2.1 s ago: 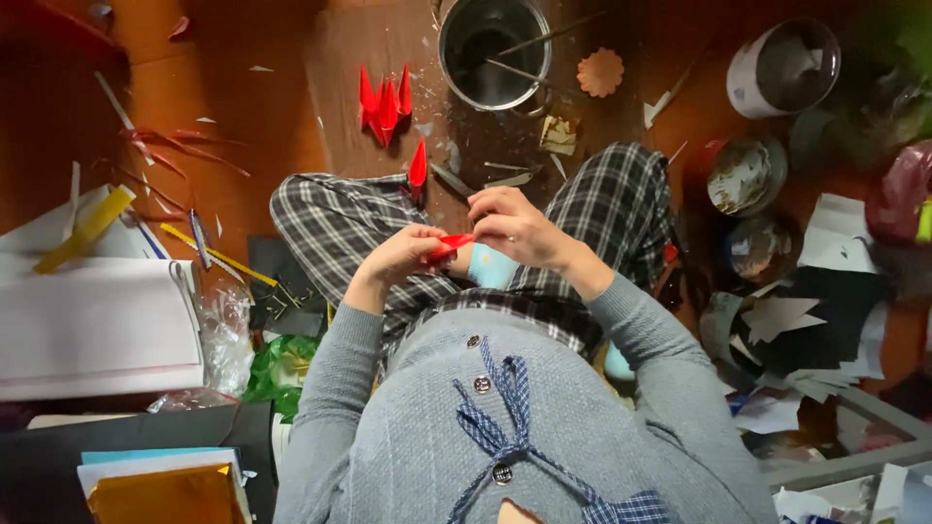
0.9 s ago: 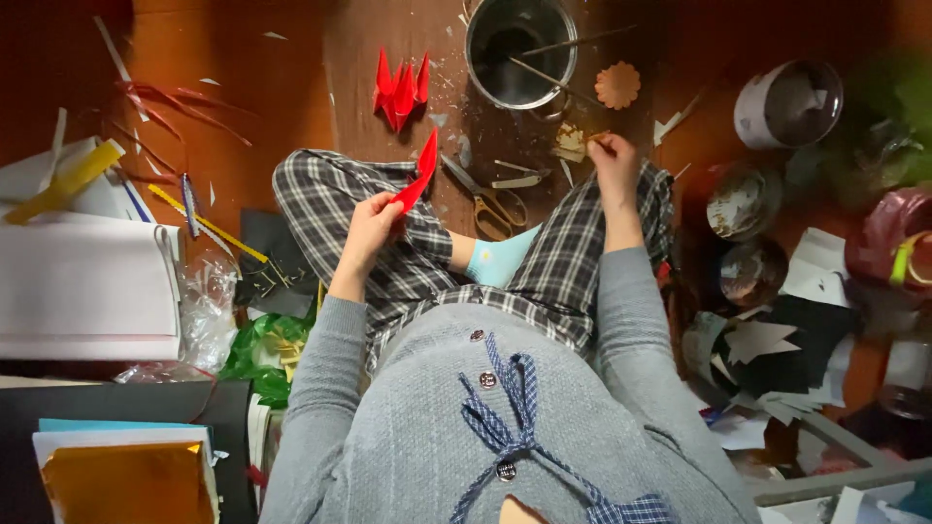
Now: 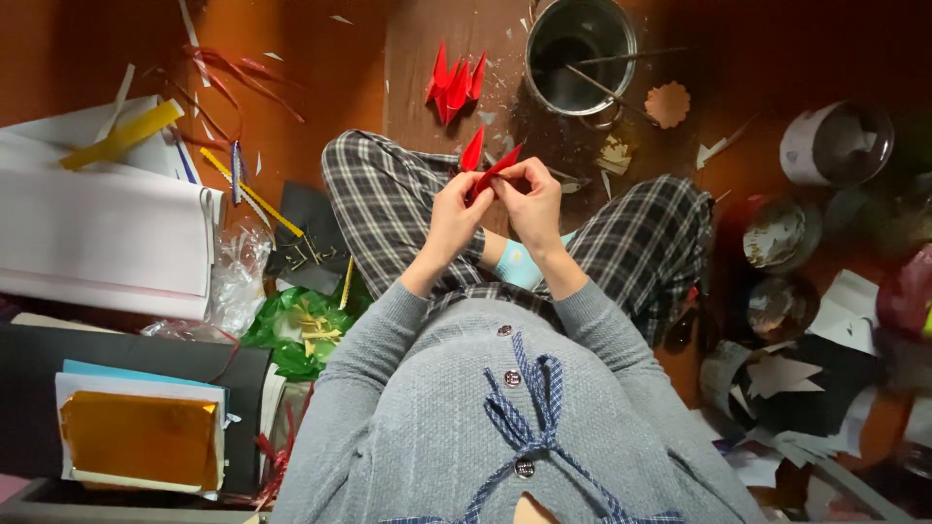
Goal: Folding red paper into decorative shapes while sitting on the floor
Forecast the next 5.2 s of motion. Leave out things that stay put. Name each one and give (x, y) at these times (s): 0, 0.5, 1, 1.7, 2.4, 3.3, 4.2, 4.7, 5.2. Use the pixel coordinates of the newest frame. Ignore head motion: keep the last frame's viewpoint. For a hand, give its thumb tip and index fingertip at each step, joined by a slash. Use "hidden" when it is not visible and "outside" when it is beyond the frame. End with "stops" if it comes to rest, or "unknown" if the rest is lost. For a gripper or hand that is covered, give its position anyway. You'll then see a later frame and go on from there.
folded red paper piece: (497, 169) (501, 175) (500, 178) (510, 215) (511, 182) stops
folded red paper piece: (472, 150) (472, 150) (472, 150) (472, 150) (472, 150) (472, 150) (472, 150) (453, 156) (478, 195)
folded red paper piece: hidden hidden hidden hidden hidden hidden (455, 111) (463, 132) (470, 152)
left hand: (494, 190)/(495, 177) (496, 191)/(498, 185) (497, 188)/(498, 191) (501, 219)/(503, 224) (482, 153)/(465, 137) (471, 142)/(462, 138) (456, 139)/(451, 135) (449, 168)/(448, 154) (477, 202)/(478, 203)
right hand: (492, 178)/(499, 174) (494, 185)/(501, 167) (493, 179)/(494, 174) (530, 199)/(529, 200) (527, 71)/(543, 61) (541, 84)/(552, 49) (528, 109)/(538, 86) (529, 123)/(531, 84) (492, 212)/(485, 203)

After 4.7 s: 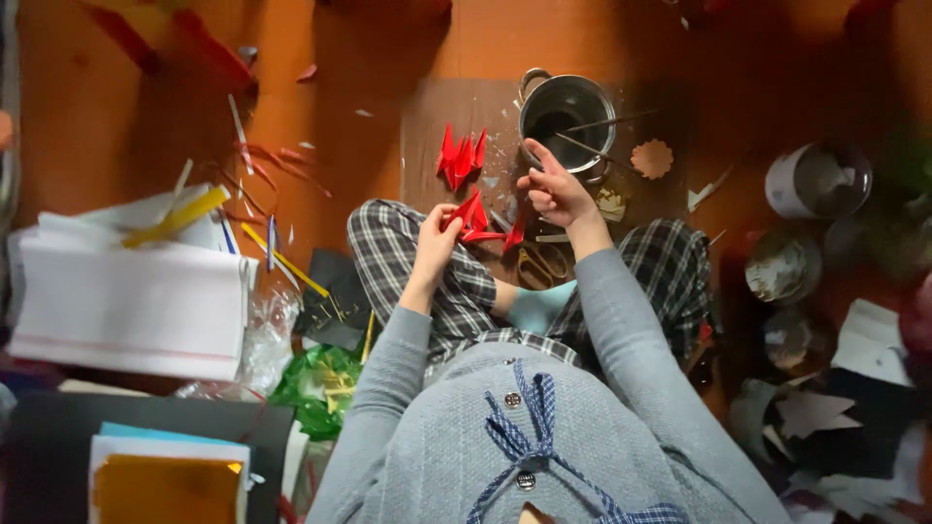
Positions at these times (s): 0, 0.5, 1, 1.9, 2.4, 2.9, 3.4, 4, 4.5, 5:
folded red paper piece: (465, 210) (488, 238) (498, 276) (443, 218) (455, 218) (508, 225) (507, 231) (510, 245) (522, 266) (523, 243)
left hand: (461, 219)/(460, 207) (487, 243)/(489, 244) (490, 280)/(496, 283) (434, 223)/(436, 218) (443, 225)/(446, 219) (501, 244)/(503, 224) (507, 239)/(508, 232) (508, 253)/(511, 249) (515, 271)/(516, 267) (486, 206)/(466, 199)
right hand: (528, 173)/(527, 142) (501, 247)/(494, 239) (526, 269)/(531, 269) (619, 209)/(614, 204) (631, 197)/(639, 186) (539, 238)/(539, 205) (516, 233)/(518, 200) (516, 244)/(536, 185) (561, 243)/(572, 213) (550, 185)/(550, 161)

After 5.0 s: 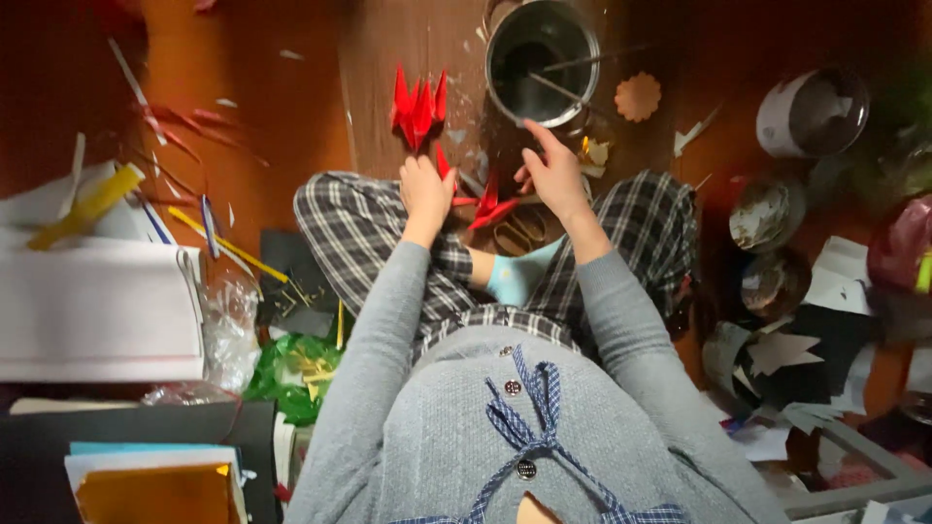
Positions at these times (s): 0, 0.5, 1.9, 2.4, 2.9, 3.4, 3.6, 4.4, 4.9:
folded red paper piece: (444, 166) (444, 163) (471, 285) (446, 247) (451, 246) (468, 212) (474, 222) stops
left hand: (452, 173)/(429, 167) (444, 172)/(438, 163) (467, 288)/(470, 291) (443, 259)/(446, 254) (451, 257)/(454, 253) (469, 235)/(466, 217) (477, 242)/(471, 219) (474, 237)/(474, 233) (477, 234)/(474, 234)
right hand: (524, 153)/(523, 124) (470, 112)/(489, 75) (492, 290)/(493, 287) (546, 220)/(565, 189) (550, 212)/(563, 203) (527, 209)/(523, 201) (494, 232)/(491, 205) (479, 233)/(502, 177) (474, 228)/(476, 223)

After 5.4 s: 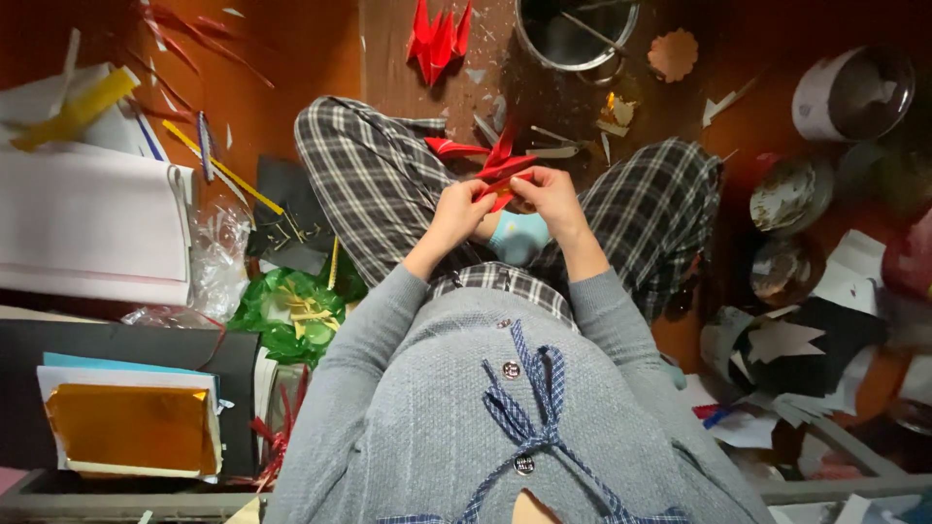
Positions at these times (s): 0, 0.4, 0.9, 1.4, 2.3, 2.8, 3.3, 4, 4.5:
folded red paper piece: (453, 147) (453, 147) (453, 147) (466, 121) (468, 130) (454, 132) stops
folded red paper piece: hidden hidden hidden hidden (433, 68) (431, 79) (445, 101) (438, 132) (457, 173)
thin glue stick: hidden hidden hidden (594, 41) (599, 69) (554, 83) (598, 58) stops
left hand: (497, 196)/(494, 195) (506, 189)/(507, 189) (463, 154)/(461, 139) (452, 130)/(453, 124) (454, 128)/(449, 122) (431, 96)/(428, 90) (442, 114)/(447, 102) (434, 145)/(439, 137) (450, 185)/(453, 188)
right hand: (508, 181)/(508, 179) (532, 163)/(531, 163) (545, 146)/(546, 135) (596, 51)/(601, 34) (620, 110)/(620, 95) (582, 132)/(575, 117) (621, 98)/(623, 84) (496, 122)/(496, 66) (466, 182)/(454, 182)

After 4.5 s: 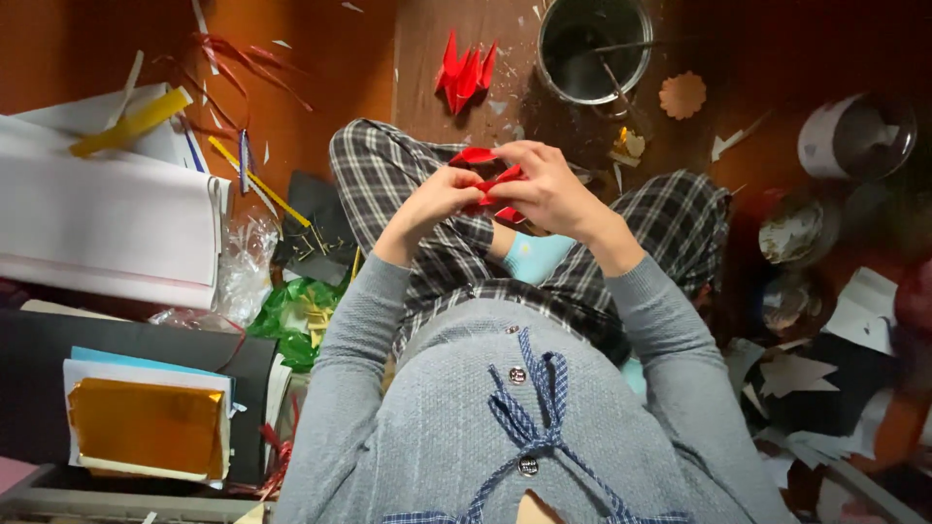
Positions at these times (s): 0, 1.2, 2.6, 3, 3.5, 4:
folded red paper piece: (492, 188) (449, 168) (500, 197) (513, 207) (515, 209) (532, 186)
left hand: (484, 199)/(487, 202) (451, 180)/(458, 178) (492, 201)/(492, 200) (506, 215)/(508, 211) (510, 218)/(511, 216) (518, 168)/(515, 158)
right hand: (502, 195)/(492, 193) (601, 204)/(598, 201) (534, 217)/(503, 196) (514, 212)/(538, 165) (520, 209)/(540, 163) (569, 183)/(596, 148)

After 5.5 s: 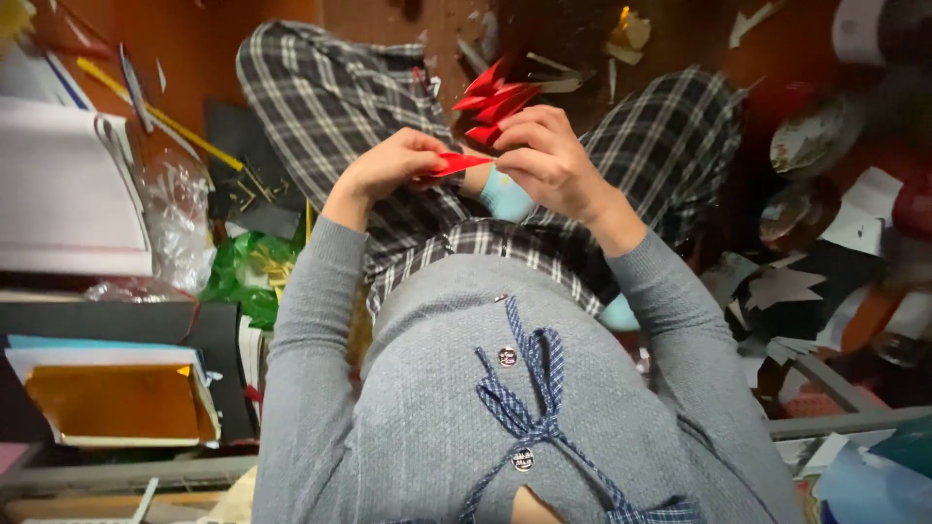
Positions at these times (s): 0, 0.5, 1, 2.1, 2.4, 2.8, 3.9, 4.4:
folded red paper piece: (457, 164) (457, 122) (462, 122) (463, 127) (462, 131) (460, 135) (485, 132) (483, 129)
left hand: (446, 167)/(447, 175) (444, 136)/(450, 131) (448, 136)/(453, 134) (447, 137)/(456, 135) (450, 134)/(458, 133) (447, 136)/(458, 137) (496, 141)/(493, 125) (479, 139)/(484, 134)
right hand: (495, 160)/(495, 163) (637, 30)/(642, 25) (645, 37)/(653, 34) (636, 13)/(640, 18) (636, 44)/(651, 16) (644, 39)/outside (496, 123)/(525, 70) (500, 119)/(525, 73)

